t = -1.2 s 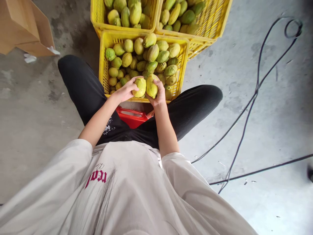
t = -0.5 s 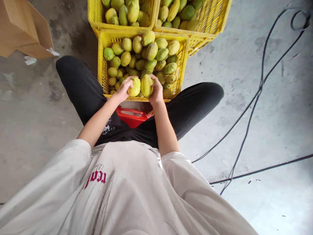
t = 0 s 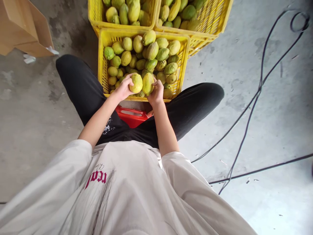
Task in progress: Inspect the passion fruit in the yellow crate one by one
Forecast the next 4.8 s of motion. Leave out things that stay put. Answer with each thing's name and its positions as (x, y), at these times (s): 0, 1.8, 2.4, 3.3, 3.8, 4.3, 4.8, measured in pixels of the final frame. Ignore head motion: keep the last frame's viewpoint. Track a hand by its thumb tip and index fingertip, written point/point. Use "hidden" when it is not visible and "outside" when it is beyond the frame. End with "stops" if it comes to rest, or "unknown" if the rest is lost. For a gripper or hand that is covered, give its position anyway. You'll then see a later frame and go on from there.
yellow passion fruit: (136, 83) (136, 78) (133, 79) (135, 84) (133, 84) (126, 89) (128, 91)
yellow-green oval passion fruit: (148, 84) hidden (144, 83) (144, 85) (144, 86) (141, 92) (144, 93)
left hand: (133, 84)/(137, 73) (134, 80)/(135, 66) (133, 78)/(135, 69) (139, 81)/(137, 77) (133, 76)/(133, 76) (128, 80)/(124, 82) (128, 84)/(126, 84)

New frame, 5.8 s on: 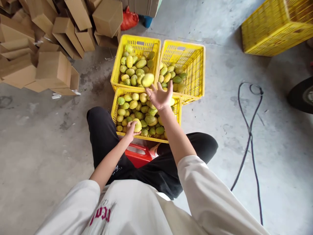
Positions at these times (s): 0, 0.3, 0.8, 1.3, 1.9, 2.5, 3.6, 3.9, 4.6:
yellow passion fruit: (137, 125) (141, 112) hidden hidden hidden hidden hidden hidden hidden
left hand: (138, 120)/(135, 121) (140, 104)/(138, 103) (142, 112)/(144, 112) (135, 141)/(133, 136) (135, 138)/(134, 136) (136, 141)/(138, 136) (135, 144)/(137, 137) (136, 143)/(137, 134) (135, 135)/(133, 128)
right hand: (165, 82)/(156, 80) (157, 127)/(160, 123) (154, 128)/(153, 127) (142, 142)/(142, 137) (143, 138)/(141, 137) (139, 142)/(140, 137) (137, 146)/(138, 135) (139, 136)/(140, 131) unknown

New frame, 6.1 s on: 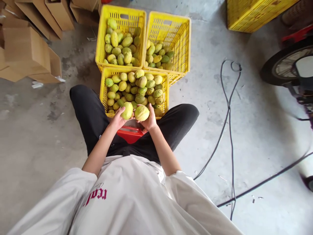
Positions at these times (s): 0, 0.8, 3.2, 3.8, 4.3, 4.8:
left hand: (126, 104)/(129, 102) (124, 102)/(124, 99) (127, 108)/(128, 108) (130, 109)/(129, 110) (126, 105)/(126, 108) (131, 108)/(129, 109)
right hand: (146, 101)/(136, 104) (144, 105)/(141, 102) (144, 104)/(142, 109) (143, 106)/(141, 111) (142, 102)/(139, 110) (143, 106)/(141, 111)

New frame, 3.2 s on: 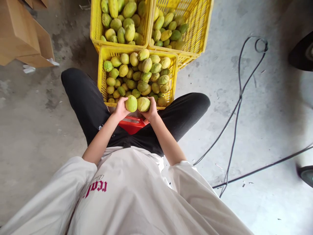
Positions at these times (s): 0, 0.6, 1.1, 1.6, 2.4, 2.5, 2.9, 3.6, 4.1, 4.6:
left hand: (128, 97)/(129, 97) (131, 98)/(130, 99) (127, 94)/(126, 97) (132, 97)/(129, 98) (127, 94)/(126, 97) (126, 93)/(127, 97) (135, 96)/(134, 99) (130, 94)/(131, 97) (133, 95)/(131, 98) (129, 95)/(129, 97)

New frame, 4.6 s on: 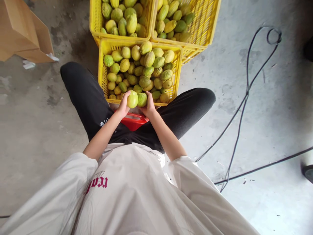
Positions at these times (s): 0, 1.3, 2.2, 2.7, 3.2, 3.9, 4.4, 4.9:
left hand: (130, 91)/(130, 93) (126, 88)/(127, 93) (135, 93)/(131, 94) (139, 95)/(133, 93) (128, 92)/(128, 91) (136, 96)/(133, 93) (137, 95)/(134, 90) (132, 90)/(132, 90)
right hand: (145, 87)/(142, 93) (145, 87)/(142, 94) (148, 94)/(145, 94) (146, 91)/(143, 94) (147, 86)/(144, 92) (146, 91)/(146, 93) (146, 91)/(146, 94) (147, 83)/(146, 90)

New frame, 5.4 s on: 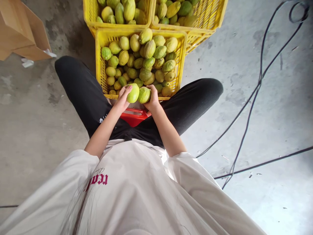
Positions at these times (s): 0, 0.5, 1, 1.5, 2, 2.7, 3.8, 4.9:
left hand: (130, 86)/(129, 87) (131, 84)/(130, 87) (132, 88)/(131, 90) (134, 90)/(132, 90) (131, 86)/(134, 87) (134, 88)/(135, 90) (127, 87)/(129, 91) (126, 82)/(130, 89)

